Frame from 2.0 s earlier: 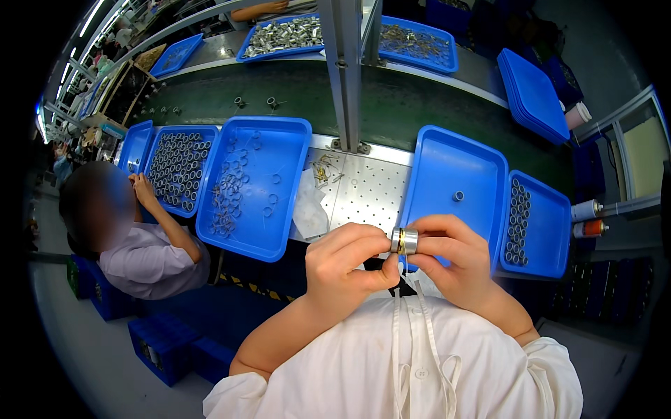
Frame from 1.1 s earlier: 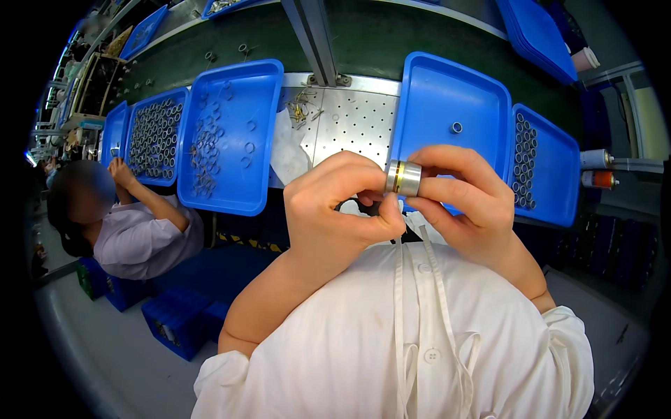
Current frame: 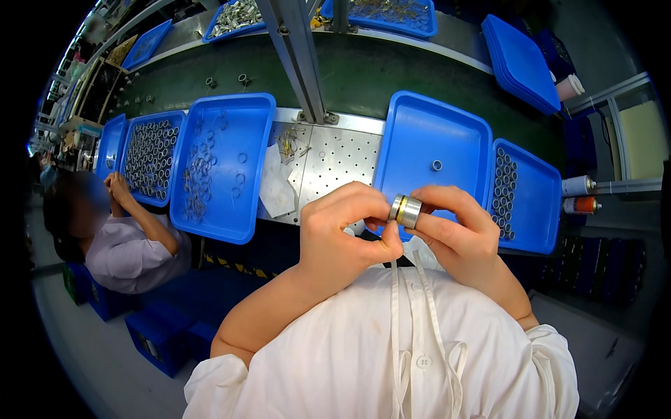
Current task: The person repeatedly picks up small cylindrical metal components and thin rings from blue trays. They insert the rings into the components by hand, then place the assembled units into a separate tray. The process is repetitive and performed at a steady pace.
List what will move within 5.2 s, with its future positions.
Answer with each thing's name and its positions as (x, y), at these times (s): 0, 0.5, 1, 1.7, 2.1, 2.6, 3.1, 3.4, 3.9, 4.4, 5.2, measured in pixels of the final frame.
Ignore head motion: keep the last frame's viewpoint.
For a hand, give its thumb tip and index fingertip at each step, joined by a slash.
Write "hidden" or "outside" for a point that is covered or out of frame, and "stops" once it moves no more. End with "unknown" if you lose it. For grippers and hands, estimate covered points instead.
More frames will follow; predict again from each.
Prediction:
right hand: (408, 228)/(413, 216) (408, 231)/(419, 216) (411, 234)/(421, 216) (411, 238)/(417, 221) (407, 242)/(415, 225) (405, 237)/(412, 221) (405, 241)/(408, 225) (404, 242)/(412, 227) (407, 245)/(413, 226) (406, 237)/(414, 222) (404, 233)/(412, 220)

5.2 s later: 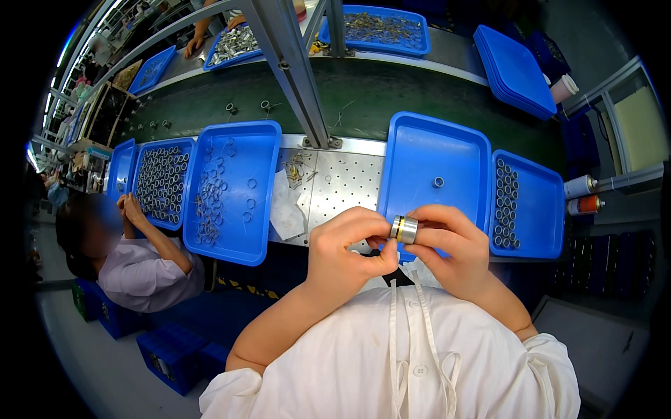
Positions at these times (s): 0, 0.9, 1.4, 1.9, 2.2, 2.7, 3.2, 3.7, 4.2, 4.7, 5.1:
metal cylinder with brass band and thin wire ring: (405, 229) (403, 238) (403, 234) (404, 238) (401, 241) (405, 244) (403, 240) (405, 233) (407, 227) stops
left hand: (385, 243)/(386, 233) (386, 252)/(386, 240) (384, 247)/(389, 237) (386, 250)/(388, 242) (383, 253)/(387, 242) (386, 255)/(385, 246) (386, 254)/(390, 243) (387, 247)/(389, 235) (388, 241)/(389, 231) (395, 234)/(397, 231) (394, 238)/(398, 234)

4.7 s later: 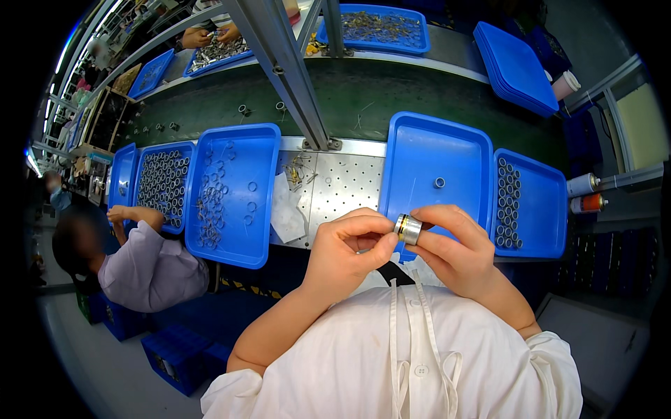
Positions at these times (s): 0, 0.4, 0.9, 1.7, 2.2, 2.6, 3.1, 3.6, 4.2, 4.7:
metal cylinder with brass band and thin wire ring: (408, 229) (408, 232) (412, 234) (408, 243) (410, 258) (408, 275) (406, 265) (405, 253) (405, 249) (405, 245)
left hand: (393, 240)/(395, 236) (392, 244)/(396, 240) (395, 252)/(398, 236) (390, 259)/(390, 243) (401, 277)/(403, 240) (399, 294)/(402, 258) (398, 281)/(390, 243) (390, 268)/(392, 253) (387, 261)/(391, 249) (384, 259)/(389, 247)
right hand: (408, 251)/(414, 234) (410, 253)/(416, 234) (413, 250)/(418, 236) (409, 260)/(415, 247) (409, 275)/(415, 261) (410, 288)/(416, 275) (409, 284)/(413, 267) (406, 272)/(413, 261) (405, 268)/(411, 257) (404, 263)/(411, 253)

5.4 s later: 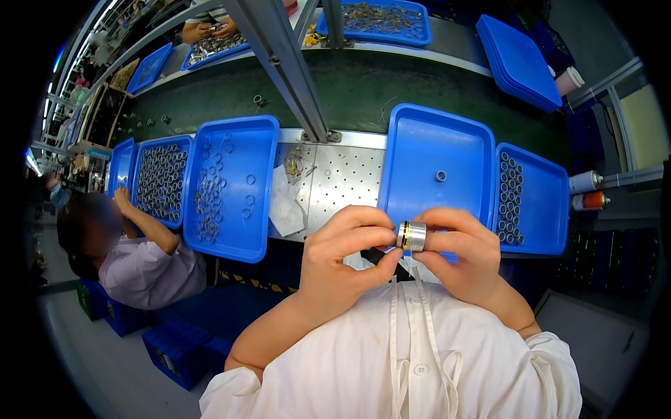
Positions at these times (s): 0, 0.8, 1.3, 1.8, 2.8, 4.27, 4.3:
metal cylinder with brass band and thin wire ring: (412, 236) (410, 279) (409, 289) (409, 288) (413, 264) (406, 251) (407, 252)
left hand: (393, 253)/(394, 232) (399, 295)/(404, 259) (398, 305)/(402, 272) (399, 304)/(404, 269) (393, 273)/(394, 262) (390, 264)/(390, 251) (390, 264)/(390, 252)
right hand: (413, 254)/(421, 241) (414, 292)/(418, 281) (414, 301)/(417, 289) (413, 302)/(415, 289) (407, 286)/(417, 269) (406, 269)/(414, 263) (406, 270)/(414, 263)

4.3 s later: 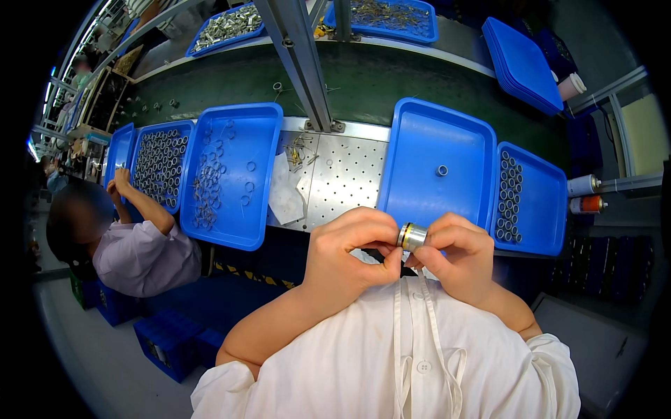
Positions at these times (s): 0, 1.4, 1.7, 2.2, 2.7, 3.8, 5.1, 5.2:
metal cylinder with brass band and thin wire ring: (412, 238) (406, 238) (411, 234) (415, 232) (407, 234) (409, 232) (399, 227) (400, 228)
left hand: (395, 250)/(396, 237) (389, 247)/(389, 238) (391, 244)/(392, 235) (392, 245)/(395, 231) (389, 244)/(388, 237) (394, 241)/(393, 230) (382, 240)/(383, 227) (381, 238)/(382, 228)
right hand: (410, 256)/(419, 249) (410, 255)/(412, 242) (410, 253)/(417, 237) (415, 250)/(420, 237) (411, 253)/(418, 240) (413, 251)/(416, 234) (410, 246)/(412, 233) (408, 246)/(411, 230)

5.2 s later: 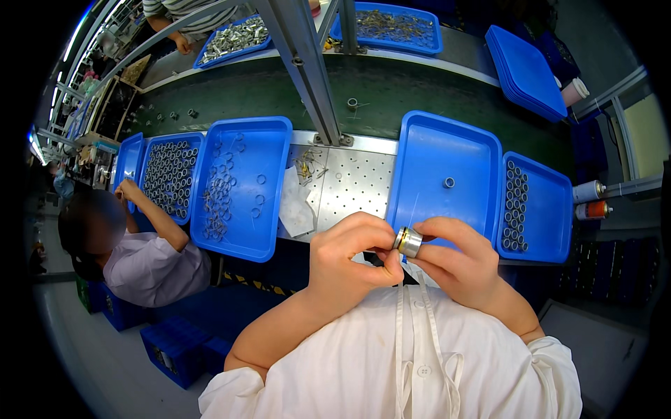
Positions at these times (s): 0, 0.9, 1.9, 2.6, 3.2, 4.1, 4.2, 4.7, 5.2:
metal cylinder with brass band and thin wire ring: (408, 242) (411, 233) (410, 246) (407, 247) (400, 247) (298, 277) (298, 274) (288, 274) (289, 269)
left hand: (390, 252)/(391, 242) (392, 246)/(394, 233) (390, 260)/(394, 249) (388, 258)/(388, 250) (384, 257)/(387, 247) (294, 285)/(294, 281) (293, 282)/(293, 278) (283, 281)/(284, 277) (283, 276)/(283, 271)
right hand: (416, 259)/(419, 245) (414, 251)/(418, 239) (412, 267)/(417, 250) (411, 265)/(415, 253) (408, 265)/(412, 253) (373, 108)/(374, 101) (363, 104)/(360, 97) (340, 100)/(338, 99) (360, 91)/(360, 88)

